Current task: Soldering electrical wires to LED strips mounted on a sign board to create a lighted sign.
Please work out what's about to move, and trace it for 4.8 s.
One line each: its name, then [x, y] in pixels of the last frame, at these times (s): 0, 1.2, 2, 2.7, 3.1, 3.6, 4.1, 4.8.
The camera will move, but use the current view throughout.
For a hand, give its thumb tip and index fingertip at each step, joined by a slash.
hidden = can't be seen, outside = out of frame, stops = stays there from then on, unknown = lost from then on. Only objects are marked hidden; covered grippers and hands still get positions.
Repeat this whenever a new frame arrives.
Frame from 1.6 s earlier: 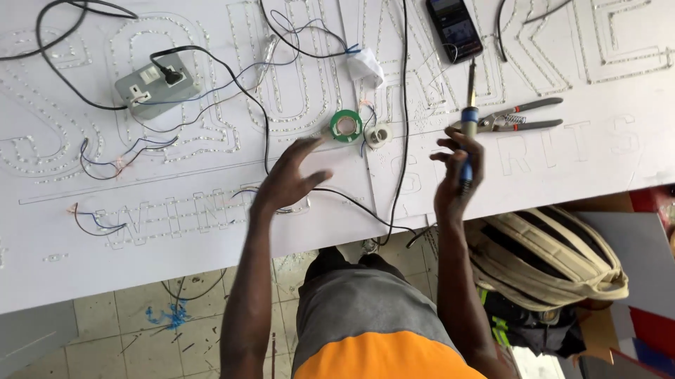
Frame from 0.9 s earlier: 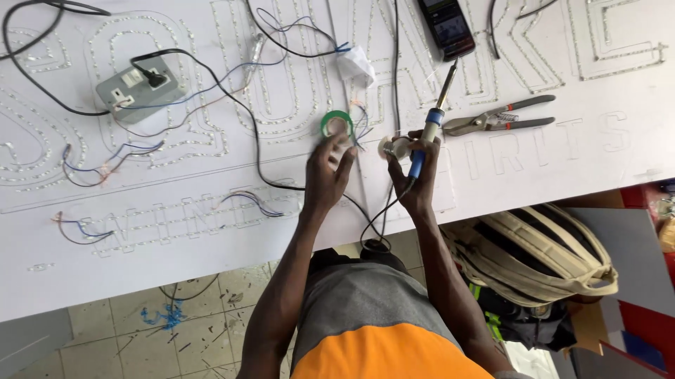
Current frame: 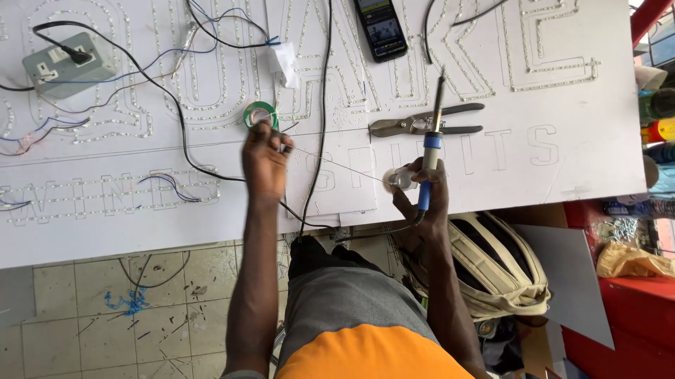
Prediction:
blue and grey soldering iron: [431, 147] [313, 142] [322, 147] [290, 89] [258, 85] [266, 84] [292, 92] [269, 74]
white spool of solder wire: [399, 179] hidden [317, 153] stops
green tape roll: [260, 116] [260, 116] [260, 116] [260, 116] [252, 115] [250, 113] [264, 122] [248, 106]
clear tester screwdriver: [186, 42] [186, 42] [186, 42] [186, 42] [186, 42] [198, 36] [179, 45] [147, 40]
left hand: [269, 126]/[269, 123] [282, 188]/[295, 188] [300, 190]/[311, 181] [168, 164]/[181, 166] [167, 138]/[174, 137] [200, 46]/[192, 42] [175, 55]/[169, 51] [140, 39]/[142, 45]
right hand: [395, 188]/[414, 179] [291, 173]/[294, 175] [309, 176]/[314, 180] [270, 130]/[282, 124] [242, 129]/[244, 112] [229, 125]/[249, 112] [247, 131]/[274, 115] [233, 122]/[252, 102]

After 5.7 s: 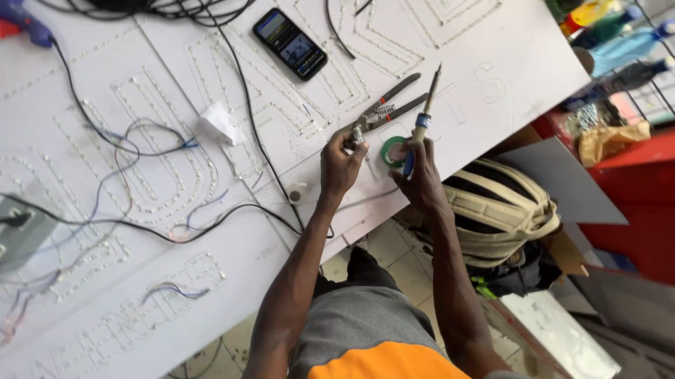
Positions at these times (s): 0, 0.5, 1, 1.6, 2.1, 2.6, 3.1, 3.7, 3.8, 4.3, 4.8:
blue and grey soldering iron: [421, 126] [432, 125] [430, 121] [338, 147] [310, 143] [279, 153] [303, 156] [354, 165] [333, 163] [296, 155] [217, 175]
green tape roll: [395, 152] [399, 150] [402, 144] [408, 163] stops
clear tester screwdriver: [356, 137] [386, 155] stops
metal snips with grey and orange handles: [376, 115] [379, 113] [406, 125] stops
short blue wire: [202, 210] [202, 210] [202, 210] [202, 210] [202, 210] [226, 226] [165, 211] [311, 183] stops
short brown wire: [201, 228] [201, 228] [201, 228] [201, 228] [201, 228] [190, 216] [175, 201] [297, 168] stops
black power cord with blue ends: [132, 151] [132, 151] [132, 151] [132, 151] [132, 151] [132, 151] [132, 151] [132, 151] [140, 162] outside outside
long blue and brown wire pair: [111, 189] [111, 189] [111, 189] [111, 189] [111, 189] [111, 189] [111, 189] [111, 189] [111, 189] [9, 165] [33, 244]
left hand: [367, 144]/[360, 140] [365, 138]/[357, 121] [391, 140]/[384, 123] [320, 193]/[318, 172] [240, 245]/[248, 228] [215, 228]/[213, 224] [160, 218]/[168, 215] [238, 152]/[237, 132] [206, 171]/[196, 139] outside [144, 212]/[145, 198]
right hand: [389, 174]/[403, 151] [394, 162]/[413, 153] [391, 150]/[408, 143] [323, 183]/[341, 185] [297, 175]/[317, 183] [270, 179]/[290, 188] [293, 184]/[310, 193] [343, 193]/[358, 199] [326, 196]/[341, 197] [288, 185]/[301, 187] [220, 206]/[228, 211]

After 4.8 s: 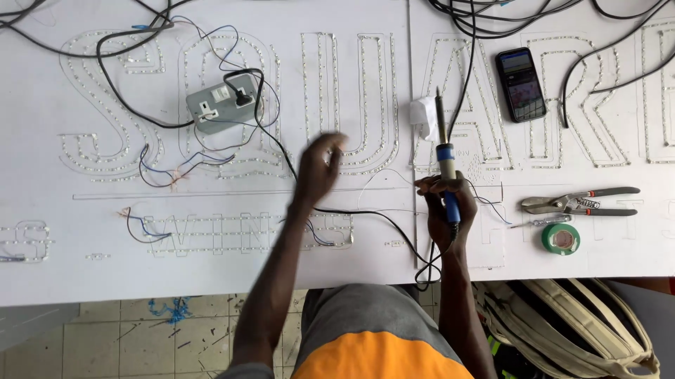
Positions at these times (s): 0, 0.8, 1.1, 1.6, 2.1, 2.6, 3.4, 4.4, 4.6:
blue and grey soldering iron: [445, 158] [455, 160] [432, 183] [483, 171] [438, 172] [435, 176] [444, 182] [442, 192] [442, 192]
short piece of solder wire: hidden hidden hidden hidden hidden [356, 200] [335, 171] [333, 178] [359, 191]
left hand: [341, 148]/[349, 138] [373, 216]/[384, 217] [394, 222]/[405, 223] [400, 223]/[409, 224] [402, 224]/[402, 201] [353, 204]/[358, 201] [325, 176]/[324, 181] [329, 181]/[326, 185] [355, 193]/[350, 194]
right hand: [423, 183]/[432, 192] [432, 191]/[451, 201] [414, 208]/[430, 218] [465, 197]/[478, 209] [423, 201]/[434, 211] [422, 205]/[427, 210] [473, 206]/[461, 182] [459, 207]/[459, 197] [461, 207]/[459, 197]

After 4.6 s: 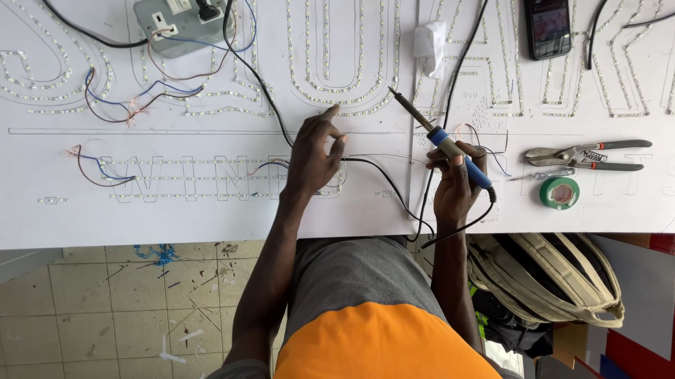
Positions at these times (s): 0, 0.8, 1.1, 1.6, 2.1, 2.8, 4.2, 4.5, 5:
blue and grey soldering iron: [441, 139] [441, 141] [441, 144] [438, 143] [438, 143] [419, 139] [407, 138] stops
short piece of solder wire: [348, 135] [356, 131] [356, 133] [355, 132] [355, 131] [340, 117] [349, 107] stops
left hand: [343, 137]/[338, 138] [349, 136]/[344, 140] [349, 137]/[344, 141] [350, 136]/[345, 139] [350, 137]/[344, 141] [334, 121]/[330, 127] [341, 109]/[337, 119] stops
right hand: [460, 157]/[459, 145] [461, 160]/[459, 147] [461, 162]/[459, 150] [459, 161]/[457, 149] [459, 161]/[456, 149] [441, 157]/[435, 140] [422, 149]/[417, 137] stops

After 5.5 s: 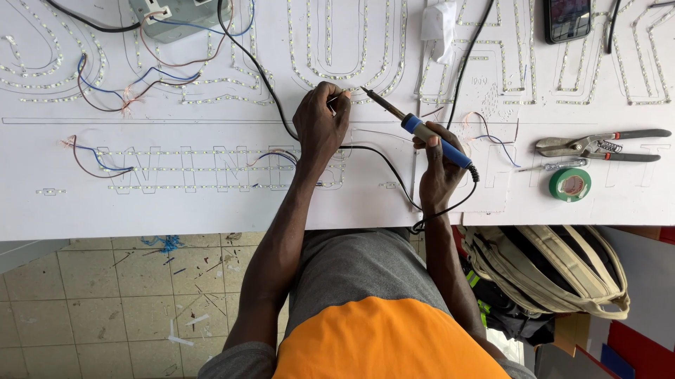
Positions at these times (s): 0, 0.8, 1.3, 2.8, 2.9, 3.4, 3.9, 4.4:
blue and grey soldering iron: [415, 125] [410, 126] [410, 126] [455, 132] [474, 139] [536, 157] [602, 183] [615, 181]
short blue wire: [500, 143] [500, 143] [500, 143] [500, 143] [500, 143] [500, 143] [500, 143] [510, 162]
short brown wire: [483, 120] [483, 120] [483, 120] [483, 120] [483, 120] [483, 120] [483, 120] [446, 113]
short piece of solder wire: [353, 91] [352, 90] [353, 90] [344, 89] [351, 99] [412, 128] hidden hidden
left hand: [345, 93]/[341, 103] [345, 91]/[342, 101] [347, 91]/[342, 101] [338, 90]/[339, 95] [343, 99]/[346, 107] [407, 132]/[399, 138] [514, 167]/[527, 160] [507, 142]/[509, 143]
right hand: [433, 136]/[428, 124] [425, 136]/[422, 125] [426, 136]/[422, 125] [486, 149]/[472, 130] [504, 156]/[488, 136] [566, 177]/[548, 156] [625, 210]/[614, 186] [639, 207]/[628, 182]

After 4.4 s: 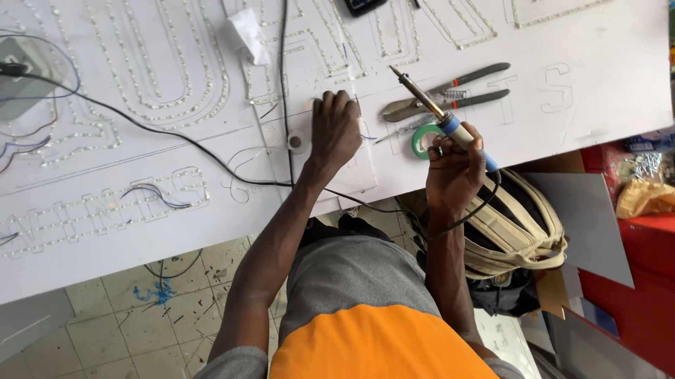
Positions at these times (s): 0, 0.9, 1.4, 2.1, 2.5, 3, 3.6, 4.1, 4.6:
blue and grey soldering iron: [451, 126] [294, 109] [232, 119] [225, 122] [226, 122] [228, 123] [231, 118] stops
short blue wire: [365, 136] [172, 192] stops
short brown wire: [270, 106] [180, 114] [176, 105] [173, 106] [175, 106] [178, 106] [181, 105] stops
left hand: [355, 117]/[354, 117] [173, 112]/[178, 114] [172, 108]/[172, 109] [175, 111]/[175, 115] [176, 113]/[176, 115] [180, 115]/[177, 116] stops
right hand: [478, 146]/[466, 124] [318, 116]/[311, 108] [242, 126]/[250, 116] [233, 132]/[241, 121] [233, 132]/[242, 121] [237, 131]/[243, 121] [241, 125]/[248, 114] stops

